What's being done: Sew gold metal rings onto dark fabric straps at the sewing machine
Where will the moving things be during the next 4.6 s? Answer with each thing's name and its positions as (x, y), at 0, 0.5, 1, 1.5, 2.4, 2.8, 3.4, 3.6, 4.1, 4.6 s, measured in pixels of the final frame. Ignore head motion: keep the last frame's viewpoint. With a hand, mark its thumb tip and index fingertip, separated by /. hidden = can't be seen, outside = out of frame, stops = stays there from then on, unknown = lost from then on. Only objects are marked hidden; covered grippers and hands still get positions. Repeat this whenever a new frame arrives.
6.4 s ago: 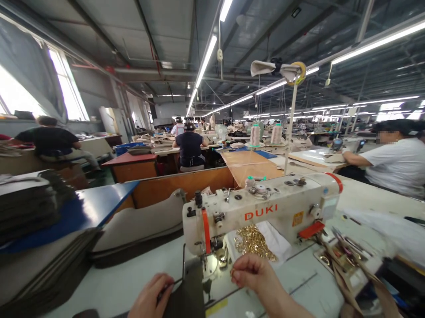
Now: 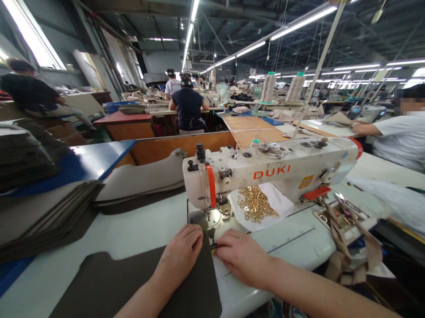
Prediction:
dark fabric panel: (143, 287) (142, 285) (143, 283) (141, 282) (138, 286) (147, 268) (150, 253) (151, 253) (148, 259) (147, 260)
left hand: (200, 235)/(205, 241) (201, 235)/(205, 241) (202, 235)/(206, 240) (203, 234)/(207, 237) (201, 237)/(207, 237) (205, 227)/(211, 228) (206, 219)/(210, 219) (205, 218)/(209, 219) (204, 222)/(209, 218) (199, 229)/(208, 222)
right hand: (219, 260)/(215, 260) (213, 277)/(214, 266) (210, 274)/(206, 268) (211, 272)/(206, 268) (209, 255)/(205, 248) (213, 242)/(210, 239) (214, 233)/(210, 231) (214, 232)/(210, 231) (213, 237)/(210, 237) (212, 241)/(209, 240)

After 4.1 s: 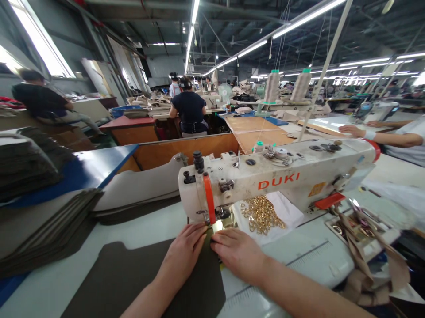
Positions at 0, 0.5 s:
left hand: (205, 234)/(211, 229) (200, 241)/(210, 233)

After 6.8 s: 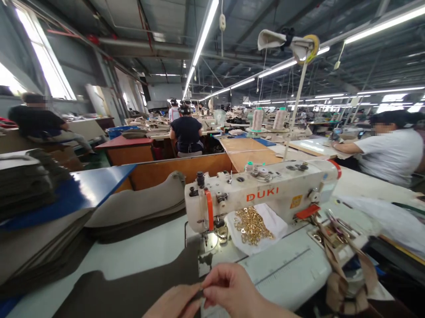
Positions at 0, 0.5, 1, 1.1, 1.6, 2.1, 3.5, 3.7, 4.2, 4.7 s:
gold metal ring: hidden hidden hidden (235, 225) (220, 254) (196, 265) (196, 272) (195, 276) (195, 274) hidden
short dark fabric strap: (198, 292) (181, 254) (186, 256) (186, 256) (191, 263) (191, 268) (190, 275) (190, 279) (192, 276) (196, 272)
right hand: (196, 298)/(199, 294) (239, 220)/(238, 223) (229, 220)/(231, 220) (234, 221)/(235, 226) (218, 254)/(217, 258) (198, 269)/(196, 263) (194, 273)/(198, 271) (193, 277)/(198, 276) (200, 280)/(198, 285) (201, 274)/(203, 280)

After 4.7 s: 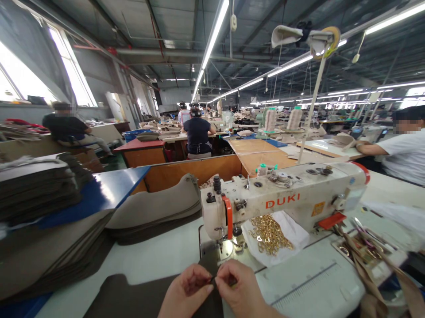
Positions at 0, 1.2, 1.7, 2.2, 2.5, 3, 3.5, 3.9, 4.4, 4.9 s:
dark fabric panel: (149, 300) (148, 306) outside outside outside outside outside stops
short dark fabric strap: (213, 280) (223, 286) (216, 272) (217, 266) (221, 272) (221, 274) hidden hidden hidden hidden
left hand: (213, 285)/(207, 283) (203, 282)/(207, 263) (209, 280)/(215, 279) (213, 273)/(218, 281) (213, 272)/(218, 280) (213, 273)/(218, 283) (213, 273)/(219, 280) (213, 275)/(219, 282) (214, 275)/(221, 282) (210, 277)/(221, 277)
right hand: (218, 282)/(221, 289) (228, 288)/(228, 291) (219, 274)/(217, 279) (221, 266)/(219, 271) (227, 276)/(225, 281) (228, 280)/(227, 282) outside/(231, 307) outside/(218, 311) outside/(217, 309) (221, 296)/(216, 289)

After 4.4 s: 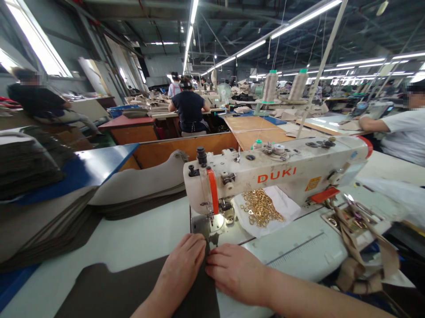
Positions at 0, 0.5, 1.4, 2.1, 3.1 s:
dark fabric panel: (138, 292) (137, 292) (151, 263) (153, 261) (149, 264)
left hand: (202, 247)/(209, 252) (198, 248)/(209, 248) (207, 225)/(214, 225) (207, 223)/(212, 225) unknown
right hand: (211, 284)/(205, 275) (209, 264)/(205, 258) (216, 238)/(215, 238) (216, 236)/(214, 237) (215, 246)/(213, 244)

